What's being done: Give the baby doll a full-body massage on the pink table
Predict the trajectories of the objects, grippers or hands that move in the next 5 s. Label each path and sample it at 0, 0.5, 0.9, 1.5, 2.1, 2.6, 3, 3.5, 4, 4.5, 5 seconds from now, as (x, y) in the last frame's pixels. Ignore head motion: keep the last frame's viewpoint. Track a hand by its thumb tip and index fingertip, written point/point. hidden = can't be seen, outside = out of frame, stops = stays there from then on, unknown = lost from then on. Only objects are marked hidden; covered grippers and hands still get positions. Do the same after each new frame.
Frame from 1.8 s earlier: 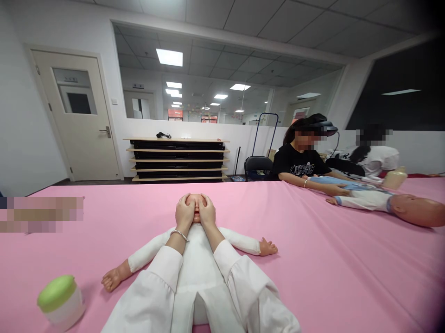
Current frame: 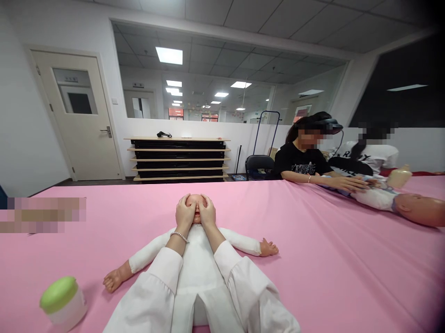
left hand: (193, 201)/(190, 194) (188, 200)/(191, 194) (194, 201)/(191, 194) (191, 201)/(191, 194) (190, 200)/(191, 194) (194, 201)/(191, 194) (187, 202)/(190, 195) (187, 203)/(190, 195) (187, 201)/(188, 195) (199, 217)/(185, 203) (201, 218)/(184, 202)
right hand: (201, 202)/(200, 194) (205, 201)/(201, 195) (200, 201)/(201, 194) (203, 201)/(201, 195) (205, 201)/(201, 195) (199, 201)/(201, 194) (206, 204)/(201, 195) (206, 204)/(201, 195) (204, 199)/(202, 193) (199, 216)/(205, 204) (199, 216)/(203, 206)

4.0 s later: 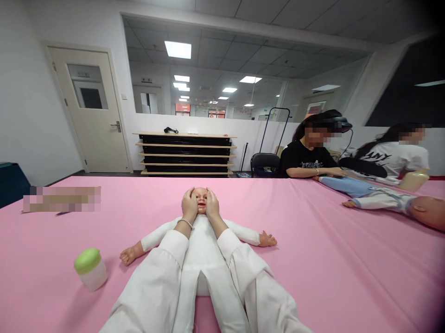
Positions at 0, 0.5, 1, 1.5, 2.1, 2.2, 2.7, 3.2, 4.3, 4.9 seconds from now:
left hand: (192, 194)/(193, 189) (203, 209)/(190, 197) (204, 210)/(189, 196) (194, 204)/(190, 196) (203, 212)/(191, 196) (202, 211)/(191, 196) (195, 204)/(190, 196) (200, 208)/(190, 197) unknown
right hand: (208, 193)/(206, 188) (203, 208)/(208, 198) (203, 208)/(207, 199) (208, 205)/(207, 201) (202, 212)/(208, 203) (202, 211)/(208, 203) (206, 205)/(207, 201) (203, 209)/(207, 204) (206, 205)/(208, 202) (208, 204)/(208, 202)

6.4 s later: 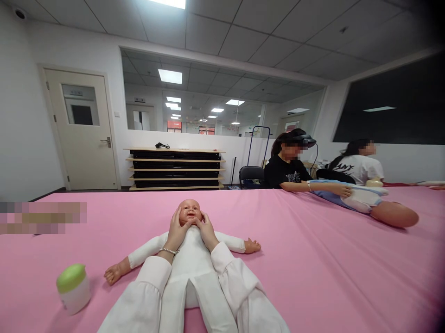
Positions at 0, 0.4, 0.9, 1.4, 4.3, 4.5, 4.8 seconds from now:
small white bottle with green cap: (74, 289) (74, 289) (74, 289) (74, 289) (74, 289) (74, 283) (73, 279)
left hand: (190, 219)/(181, 207) (189, 217)/(181, 207) (187, 215)/(181, 207) (186, 215)/(181, 207) (149, 255)/(154, 236) (99, 269)/(92, 247) (89, 271)/(64, 253)

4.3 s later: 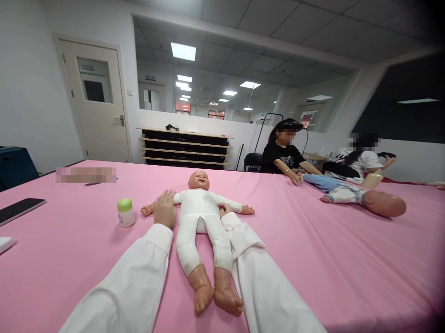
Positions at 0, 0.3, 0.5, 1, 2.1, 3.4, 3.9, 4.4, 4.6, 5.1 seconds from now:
small white bottle with green cap: (126, 213) (126, 210) (127, 208) (153, 213) (154, 217) stops
left hand: (172, 202)/(175, 192) (142, 205)/(137, 190) (135, 205)/(120, 191) (156, 211)/(145, 194) (160, 215)/(150, 199) (187, 241)/(195, 223) (185, 242)/(195, 229) (183, 240)/(195, 230) (183, 232)/(194, 220) (197, 210)/(201, 200)

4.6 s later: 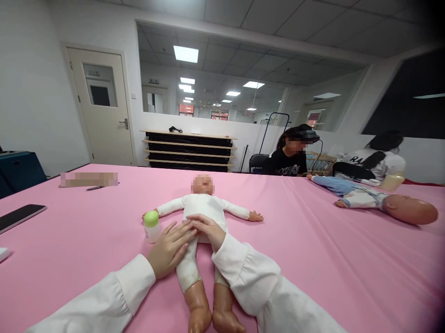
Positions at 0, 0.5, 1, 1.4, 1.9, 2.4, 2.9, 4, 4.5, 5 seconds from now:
left hand: (185, 244)/(198, 230) (200, 217)/(205, 206) (194, 216)/(198, 208) (190, 212)/(191, 203) (197, 220)/(202, 209) (187, 210)/(186, 197) (199, 223)/(204, 210) (198, 223)/(204, 210) (191, 214)/(197, 207) (191, 213)/(193, 200)
right hand: (193, 221)/(185, 217) (202, 219)/(199, 205) (213, 214)/(208, 207) (218, 212)/(211, 205) (213, 217)/(205, 209) (220, 208)/(218, 201) (212, 221)/(202, 211) (212, 220)/(204, 210) (214, 215)/(207, 208) (218, 216)/(211, 205)

